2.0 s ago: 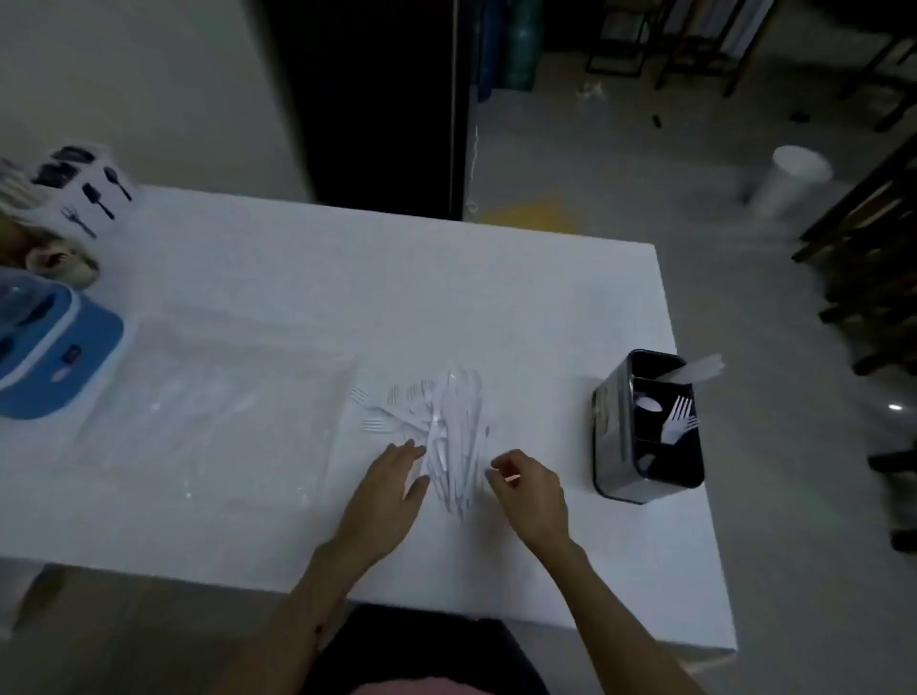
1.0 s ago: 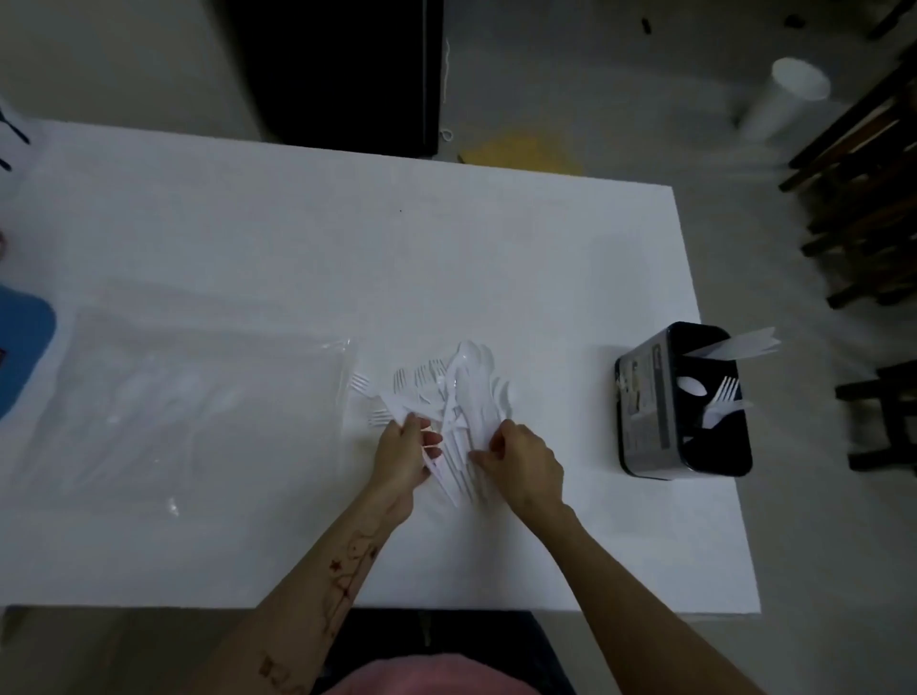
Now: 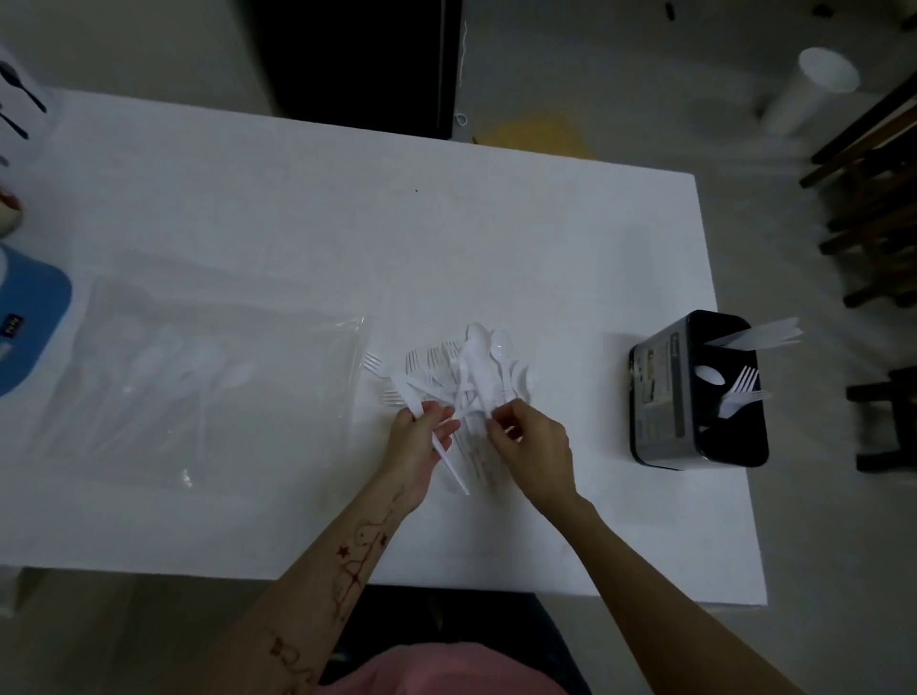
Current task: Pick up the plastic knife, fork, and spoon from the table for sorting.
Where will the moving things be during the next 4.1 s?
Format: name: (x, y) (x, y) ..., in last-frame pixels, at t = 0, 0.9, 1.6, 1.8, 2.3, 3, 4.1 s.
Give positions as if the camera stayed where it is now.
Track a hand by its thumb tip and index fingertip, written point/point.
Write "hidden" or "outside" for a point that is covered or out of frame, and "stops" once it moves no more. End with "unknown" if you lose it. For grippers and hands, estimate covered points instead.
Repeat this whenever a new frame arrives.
bunch of white plastic knives: (428, 434) (438, 428) (424, 424) (399, 430) (429, 417) (438, 433) (441, 435)
white plastic spoon: (520, 387) (520, 387) (520, 387) (520, 387) (520, 387) (537, 391) (574, 402)
left hand: (445, 404)/(447, 400) (443, 404)/(452, 403) (431, 400)/(437, 401) (400, 408)/(401, 407) (446, 389)/(451, 386) (455, 416)/(457, 408) (455, 418)/(458, 409)
right hand: (490, 422)/(494, 423) (478, 424)/(491, 424) (449, 415)/(462, 426) (445, 409)/(464, 441) (463, 444)/(483, 446) (534, 420)/(540, 423) (529, 426)/(535, 433)

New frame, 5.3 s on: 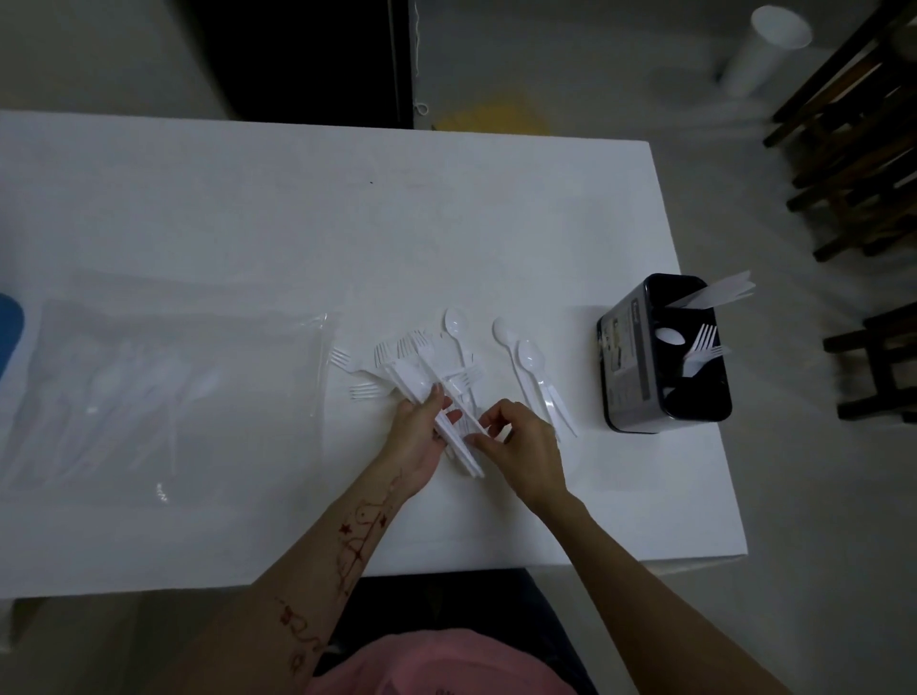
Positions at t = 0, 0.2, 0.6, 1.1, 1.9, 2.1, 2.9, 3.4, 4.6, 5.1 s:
bunch of white plastic knives: (434, 413) (422, 414) (424, 416) (431, 415) (432, 417) (428, 405) (406, 420) (384, 426) (412, 412) (405, 420)
white plastic spoon: (460, 345) (460, 345) (460, 345) (460, 345) (460, 345) (460, 345) (512, 374) (498, 357) stops
white plastic fork: (371, 391) (371, 391) (371, 391) (371, 391) (371, 391) (371, 391) (371, 391) (446, 389) (506, 382) (506, 382)
left hand: (441, 388)/(449, 385) (442, 396)/(445, 395) (440, 403)/(442, 392) (452, 394)/(452, 383) (451, 390)/(448, 381) (455, 383)/(454, 375) (423, 406)/(419, 394) (400, 415)/(396, 409) (426, 387)/(428, 378) (419, 401)/(418, 385)
right hand: (468, 434)/(482, 428) (459, 437)/(470, 433) (493, 428)/(503, 433) (513, 408)/(522, 414) (496, 418)/(505, 425) (466, 422)/(472, 426) (530, 416)/(538, 416) (499, 363)/(497, 372) (452, 424)/(455, 428) (469, 416)/(477, 421)

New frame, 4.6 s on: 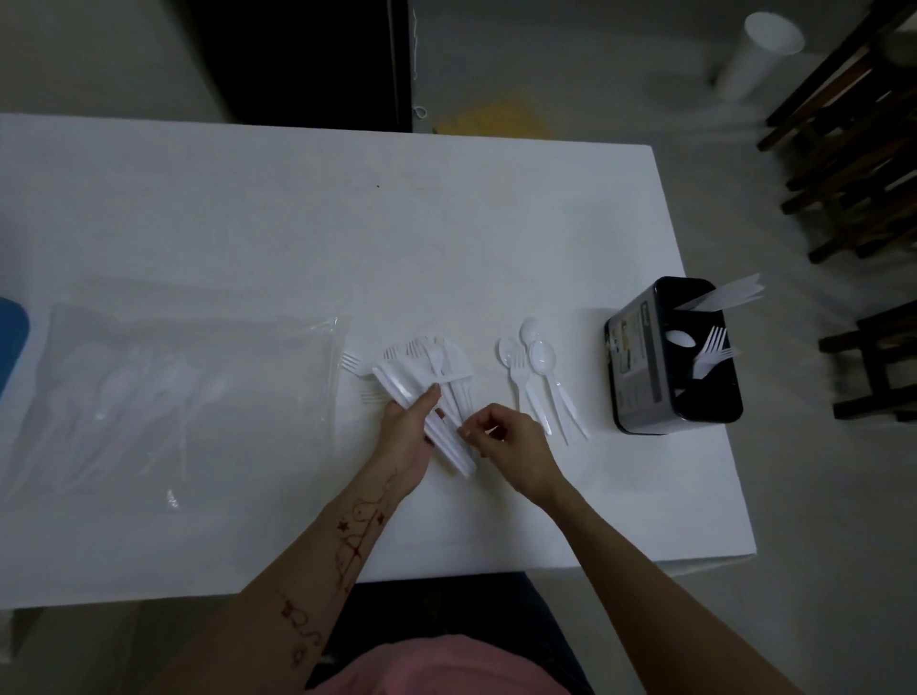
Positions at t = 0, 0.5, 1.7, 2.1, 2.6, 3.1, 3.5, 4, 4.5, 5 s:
left hand: (439, 390)/(439, 382) (430, 405)/(429, 388) (443, 396)/(440, 386) (443, 392)/(442, 381) (442, 390)/(442, 390) (437, 394)/(435, 380) (440, 398)/(435, 387) (440, 391)/(436, 382) (425, 406)/(419, 396) (426, 403)/(420, 394)
right hand: (464, 427)/(467, 432) (480, 419)/(488, 424) (508, 410)/(509, 416) (478, 419)/(484, 426) (499, 409)/(499, 415) (484, 422)/(496, 427) (491, 422)/(500, 423) (454, 423)/(463, 430) (500, 426)/(501, 423) (503, 429)/(505, 418)

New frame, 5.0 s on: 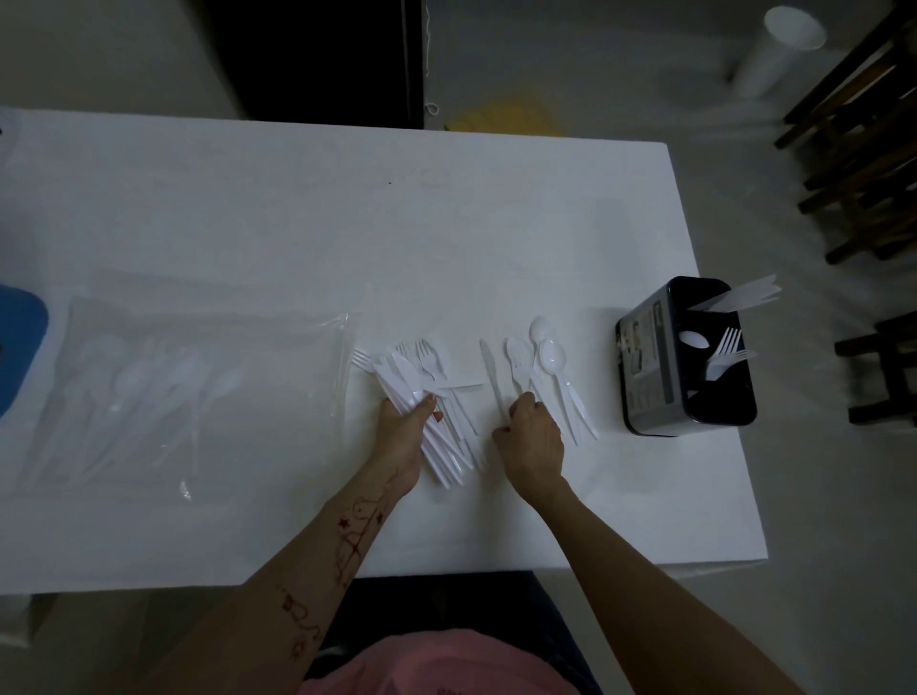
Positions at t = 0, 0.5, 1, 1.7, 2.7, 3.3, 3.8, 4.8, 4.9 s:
bunch of white plastic knives: (421, 416) (413, 411) (400, 427) (401, 437) (426, 422) (429, 421) (422, 417) (398, 417) (391, 412)
white plastic fork: (440, 374) (440, 374) (488, 376) stops
left hand: (435, 400)/(429, 391) (430, 394)/(425, 381) (417, 408)/(408, 398) (415, 415)/(404, 410) (445, 405)/(439, 400) (438, 402)/(437, 392) (441, 401)/(435, 391) (421, 398)/(413, 391) (414, 398)/(399, 390)
right hand: (512, 428)/(514, 416) (461, 414)/(465, 412) (498, 415)/(503, 417) (486, 407)/(488, 399) (489, 407)/(484, 412) (494, 415)/(511, 413) (460, 418)/(457, 422) (439, 422)/(438, 427) (437, 411)/(443, 420)

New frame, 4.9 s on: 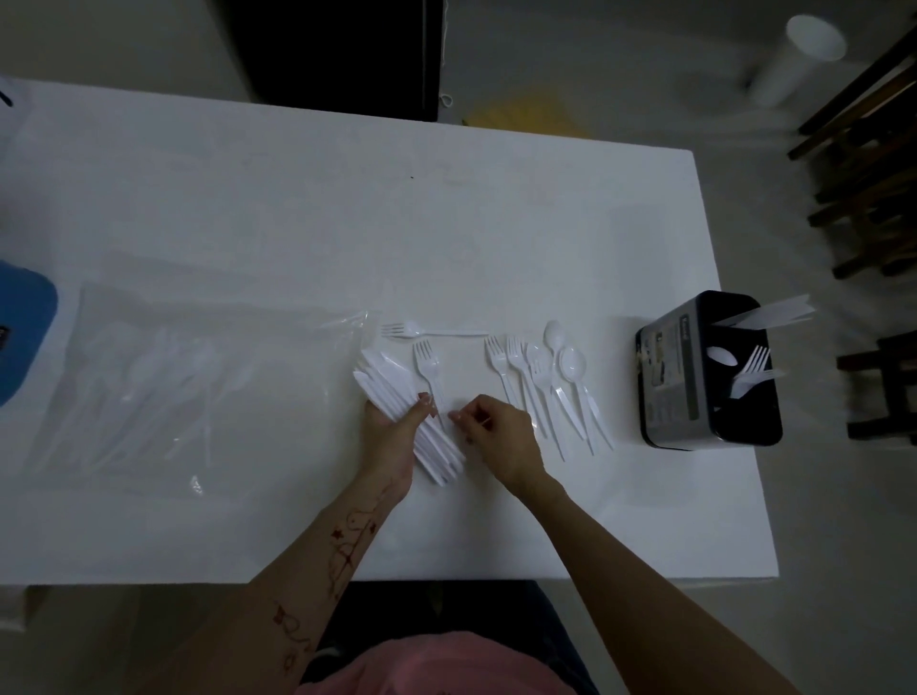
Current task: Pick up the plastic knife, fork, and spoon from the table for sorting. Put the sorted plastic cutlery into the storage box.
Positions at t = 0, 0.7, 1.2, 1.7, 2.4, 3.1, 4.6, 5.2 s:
bunch of white plastic knives: (408, 414) (455, 394) (690, 245) (748, 260) (744, 234) (749, 275) (754, 303) (754, 303)
white plastic fork: (431, 332) (431, 332) (431, 332) (431, 332) (431, 332) (431, 332) (442, 327) (449, 348)
left hand: (433, 401)/(417, 391) (472, 384)/(471, 377) (713, 227)/(711, 218) (777, 266)/(758, 234) (779, 228)/(756, 209) (769, 286)/(757, 262) (437, 390)/(440, 365) (418, 395)/(424, 366)
right hand: (455, 415)/(461, 424) (520, 414)/(523, 410) (853, 309)/(879, 291) (868, 271)/(801, 256) (754, 307)/(769, 275) (789, 300)/(787, 272) (476, 335)/(469, 319) (466, 382)/(468, 392)

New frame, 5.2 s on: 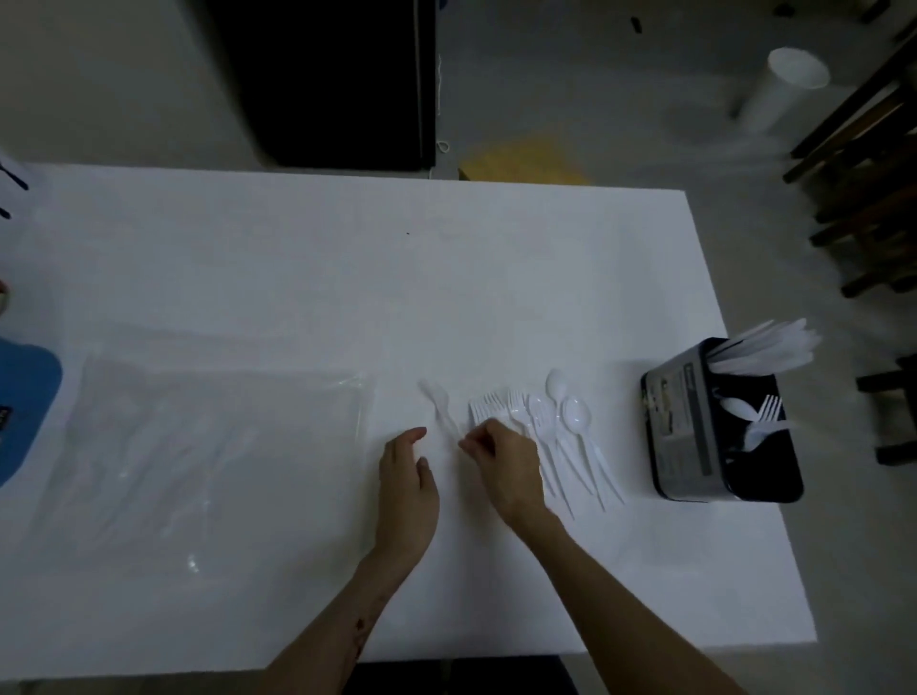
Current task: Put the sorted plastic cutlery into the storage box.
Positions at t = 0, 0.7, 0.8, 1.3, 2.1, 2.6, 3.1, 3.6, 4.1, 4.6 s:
white plastic spoon: (587, 440) (582, 433) (586, 432) (528, 450) (495, 458) (484, 468) (479, 469) (539, 443) (607, 363) (724, 368)
white plastic spoon: (562, 401) (562, 401) (562, 401) (562, 401) (561, 408) (561, 413) (568, 411) (547, 445) (609, 364) (729, 369)
white plastic spoon: (545, 424) (545, 424) (545, 424) (545, 424) (570, 413) (484, 468) (479, 469) (539, 443) (606, 363) (726, 369)
white plastic fork: (447, 414) (460, 433) stops
left hand: (419, 459)/(424, 427) (486, 470)/(495, 446) (498, 463)/(508, 440) (524, 426)/(530, 433) (511, 442)/(509, 435) (498, 450)/(504, 449) (486, 452)/(490, 445) (556, 423)/(561, 424) (617, 354)/(624, 344) (754, 366)/(753, 356)
right hand: (468, 441)/(470, 452) (593, 457)/(601, 453) (596, 456)/(602, 452) (596, 464)/(607, 457) (585, 451)/(594, 455) (575, 423)/(581, 427) (579, 435)/(584, 437) (569, 461)/(576, 462) (721, 412)/(733, 401) (800, 382)/(796, 386)

